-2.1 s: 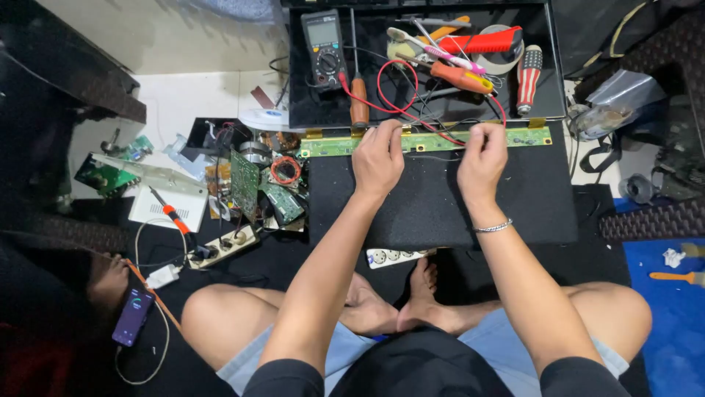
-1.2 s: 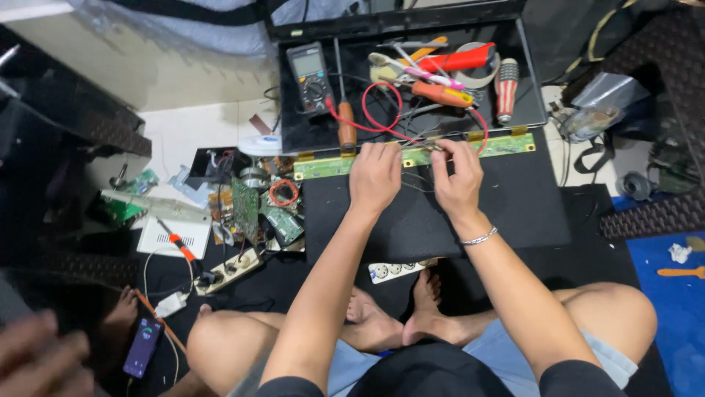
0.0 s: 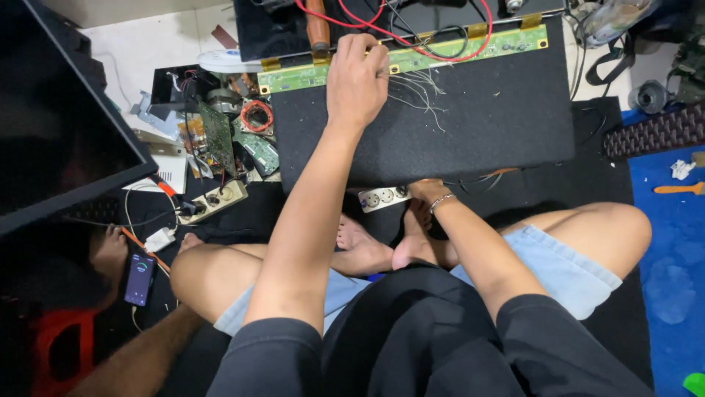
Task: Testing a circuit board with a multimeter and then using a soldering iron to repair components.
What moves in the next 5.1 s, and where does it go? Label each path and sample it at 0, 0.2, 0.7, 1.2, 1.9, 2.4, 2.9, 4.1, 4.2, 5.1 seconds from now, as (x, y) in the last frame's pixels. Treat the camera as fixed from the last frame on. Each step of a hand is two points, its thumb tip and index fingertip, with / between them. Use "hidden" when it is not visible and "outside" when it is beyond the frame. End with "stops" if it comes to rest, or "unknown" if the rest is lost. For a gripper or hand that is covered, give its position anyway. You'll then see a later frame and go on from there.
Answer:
left hand: (383, 64)/(385, 52) (381, 64)/(383, 56) (380, 61)/(382, 53) (401, 81)/(392, 67) (406, 78)/(388, 26) (402, 86)/(399, 40) (416, 98)/(406, 70) (303, 3)/outside (304, 1)/outside (377, 42)/(379, 9)
right hand: (404, 199)/(402, 187) (406, 193)/(405, 183) (404, 194)/(402, 189) (404, 195)/(392, 195) (415, 89)/(422, 53) (415, 89)/(412, 62) (467, 55)/(474, 17) (412, 80)/(419, 56) (414, 79)/(416, 59) (419, 71)/(424, 63)

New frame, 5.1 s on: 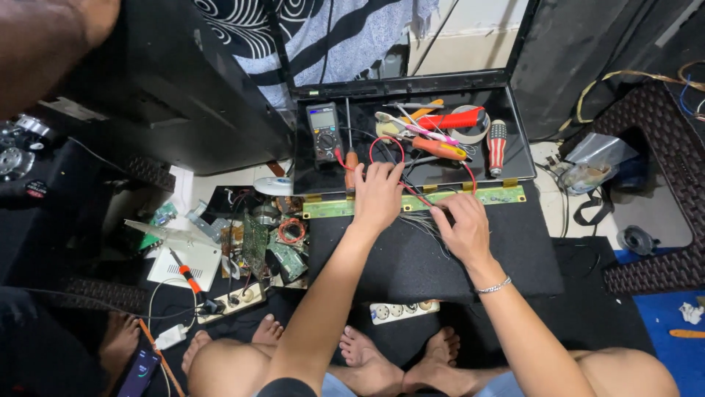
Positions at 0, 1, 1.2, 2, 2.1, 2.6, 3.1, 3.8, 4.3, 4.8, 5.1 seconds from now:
red multimeter probe with lead: (423, 200) (385, 192) (378, 191) (400, 185) (397, 180) (404, 167) (427, 120) (465, 36) (460, 96) (462, 118) (465, 126)
gray multimeter probe with black lead: hidden hidden hidden hidden hidden hidden hidden hidden (471, 202) (416, 201) (429, 196)
left hand: (400, 185)/(403, 165) (365, 181)/(374, 190) (356, 178)/(366, 188) (400, 191)/(390, 179) (400, 180)/(390, 176) (397, 164)/(382, 174) (366, 153)/(362, 174) (374, 175)/(367, 184) (408, 176)/(403, 144) (418, 188)/(445, 180) (419, 192)/(440, 184)
right hand: (431, 208)/(435, 203) (416, 162)/(408, 149) (415, 164)/(417, 159) (433, 126)/(426, 120) (434, 132)/(424, 129) (412, 180)/(415, 164) (430, 127)/(432, 98) (471, 24)/(456, 31) (453, 51)/(444, 54) (469, 73)/(453, 52) (471, 82)/(462, 63)

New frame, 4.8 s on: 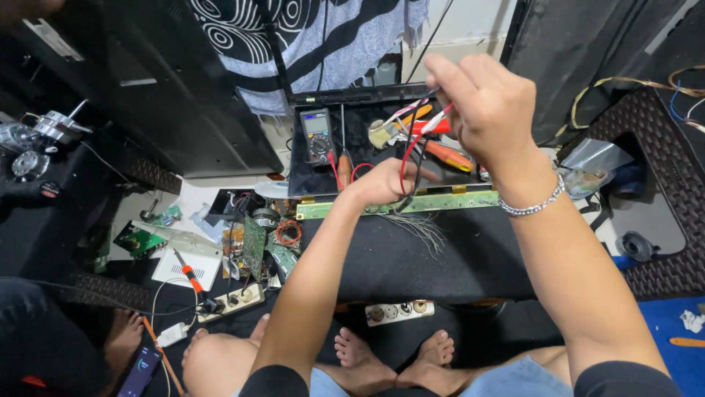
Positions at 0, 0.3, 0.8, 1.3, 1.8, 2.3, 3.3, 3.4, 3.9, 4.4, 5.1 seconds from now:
red multimeter probe with lead: (438, 118) (441, 126) (471, 221) (469, 177) (320, 141) (323, 128) (349, 211) (351, 211) (348, 213) (348, 212) (352, 204)
gray multimeter probe with black lead: (405, 203) (419, 199) (361, 133) (287, 225) (288, 218) (288, 216) (291, 231) stops
left hand: (408, 190)/(434, 183) (409, 194)/(429, 187) (361, 137)/(367, 116) (294, 214)/(295, 208) (293, 210)/(297, 201) (294, 209)/(298, 201) (298, 220)/(297, 211) (297, 219)/(296, 211) (299, 222)/(301, 216) stops
right hand: (442, 76)/(425, 57) (446, 85)/(435, 67) (438, 210)/(453, 172) (472, 148)/(455, 146) (310, 140)/(310, 97) (312, 139)/(311, 110) (329, 205)/(330, 207) (333, 204)/(330, 207) (331, 205)/(325, 208) (332, 203)/(325, 205) (336, 203)/(333, 199)

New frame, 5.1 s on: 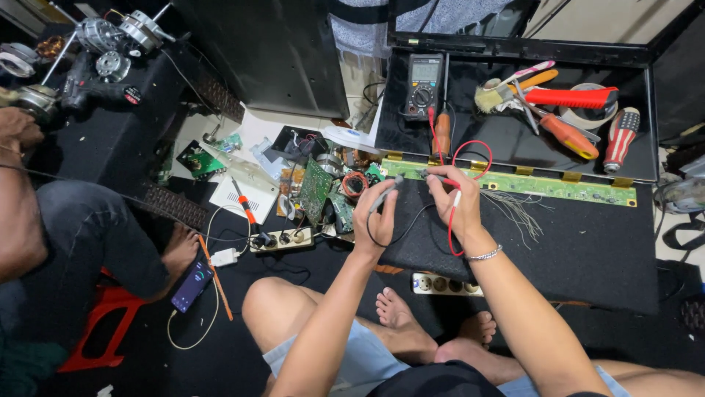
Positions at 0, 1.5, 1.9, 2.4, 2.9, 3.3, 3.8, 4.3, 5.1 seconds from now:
red multimeter probe with lead: (447, 182) (451, 179) (452, 179) (461, 180) (462, 180) (460, 180) (459, 181) (463, 184) (461, 187)
gray multimeter probe with black lead: (382, 196) (385, 197) (387, 196) (387, 197) (394, 202) (394, 202) (394, 203) (395, 207) (393, 210)
left hand: (394, 189)/(393, 179) (396, 192)/(398, 184) (396, 193)/(398, 184) (396, 193)/(396, 185) (405, 198)/(406, 190) (404, 200)/(405, 191) (402, 201)/(405, 192) (404, 210)/(407, 199) (402, 215)/(405, 204)
right hand: (429, 177)/(426, 172) (434, 178)/(429, 174) (434, 178)/(429, 174) (443, 179)/(437, 178) (446, 177)/(440, 177) (444, 179)/(439, 178) (442, 180)/(436, 179) (445, 182)/(441, 187) (444, 186)/(441, 191)

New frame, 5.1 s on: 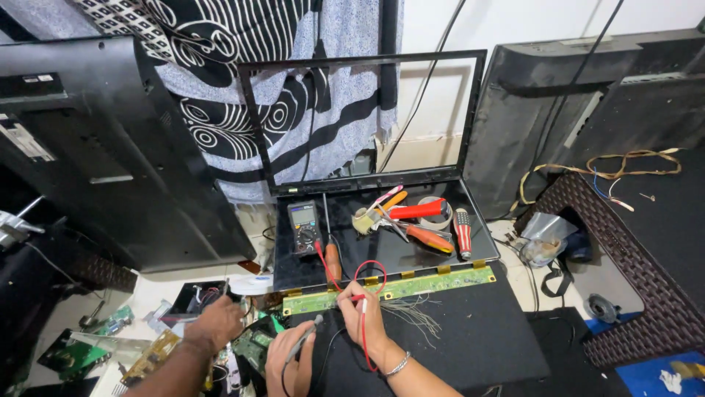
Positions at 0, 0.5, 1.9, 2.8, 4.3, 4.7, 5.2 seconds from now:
red multimeter probe with lead: (356, 298) (357, 301) (484, 303) (522, 313) (514, 306) stops
gray multimeter probe with black lead: (303, 337) (304, 343) (359, 315) (463, 296) stops
left hand: (312, 340)/(312, 328) (313, 339)/(313, 328) (368, 312)/(368, 302) (476, 295)/(475, 289) (473, 298)/(474, 291) stops
right hand: (342, 301)/(340, 306) (343, 303)/(341, 307) (465, 278)/(466, 273) (498, 294)/(493, 294) stops

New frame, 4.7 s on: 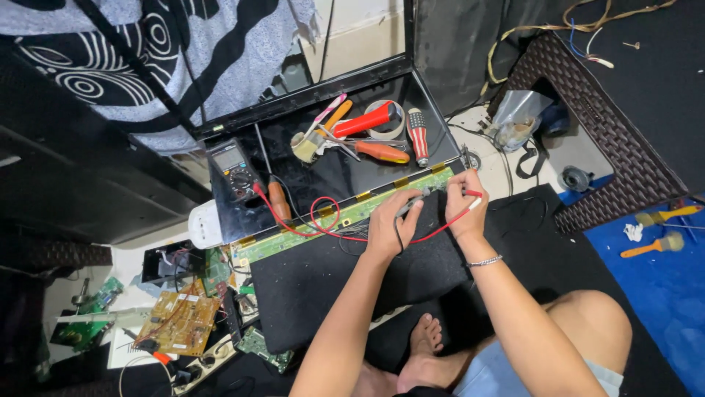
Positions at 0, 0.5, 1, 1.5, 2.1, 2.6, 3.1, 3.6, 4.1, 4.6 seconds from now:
red multimeter probe with lead: (471, 193) (469, 192) (466, 193) (463, 192) (469, 193) (464, 192) stops
gray multimeter probe with black lead: (410, 204) (409, 202) (407, 204) (404, 206) (391, 198) (392, 201) (392, 205) stops
left hand: (421, 200)/(422, 191) (419, 202)/(421, 192) (415, 204)/(416, 195) (412, 205)/(414, 196) (401, 194)/(404, 187) (404, 194)/(404, 190) (403, 199)/(404, 198) stops
right hand: (453, 184)/(448, 186) (452, 183)/(448, 183) (447, 184)/(446, 183) (444, 184)/(443, 183) (450, 174)/(443, 187) (447, 175)/(439, 189) (442, 177)/(435, 192) stops

